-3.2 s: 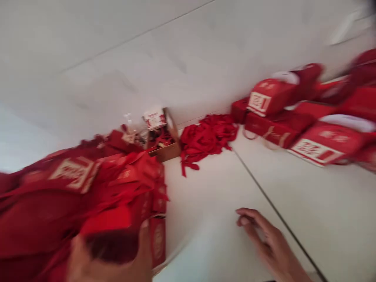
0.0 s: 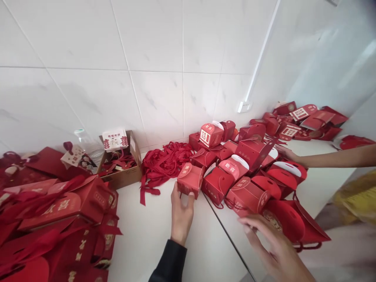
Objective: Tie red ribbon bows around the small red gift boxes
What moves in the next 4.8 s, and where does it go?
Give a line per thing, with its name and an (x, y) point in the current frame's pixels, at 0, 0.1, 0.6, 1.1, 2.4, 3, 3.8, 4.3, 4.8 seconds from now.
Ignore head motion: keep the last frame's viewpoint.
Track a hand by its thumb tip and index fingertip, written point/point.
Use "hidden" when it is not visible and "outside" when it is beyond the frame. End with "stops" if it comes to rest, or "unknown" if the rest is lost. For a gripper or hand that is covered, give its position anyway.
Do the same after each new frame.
small red gift box with white label: (190, 179) (190, 179) (193, 179) (190, 181) (228, 139) stops
red gift box with gold emblem: (291, 223) (291, 223) (296, 226) hidden (273, 142) stops
small dark red gift box: (204, 159) (204, 159) (204, 159) (204, 159) (206, 158) (194, 151) (198, 127) (201, 126) (201, 126)
left hand: (188, 192)/(176, 182) (190, 192)/(176, 182) (190, 187)/(173, 176) (195, 185)/(175, 169) (202, 165)/(196, 153) (194, 151)/(179, 146) (199, 126)/(193, 120) (209, 160)/(201, 151) (219, 191)/(202, 170)
right hand: (251, 235)/(243, 228) (258, 239)/(250, 230) (296, 232)/(313, 217) unknown

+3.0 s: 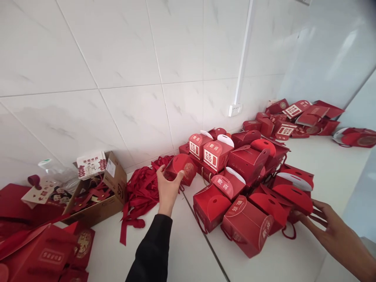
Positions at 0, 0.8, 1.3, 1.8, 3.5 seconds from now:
small dark red gift box: (182, 168) (187, 138) stops
light red gift box with gold lettering: (247, 225) (247, 225) (247, 225) (247, 225) (257, 212)
left hand: (182, 170)/(166, 165) (188, 138)/(182, 132) (198, 180)/(190, 168) (213, 219)/(193, 191) unknown

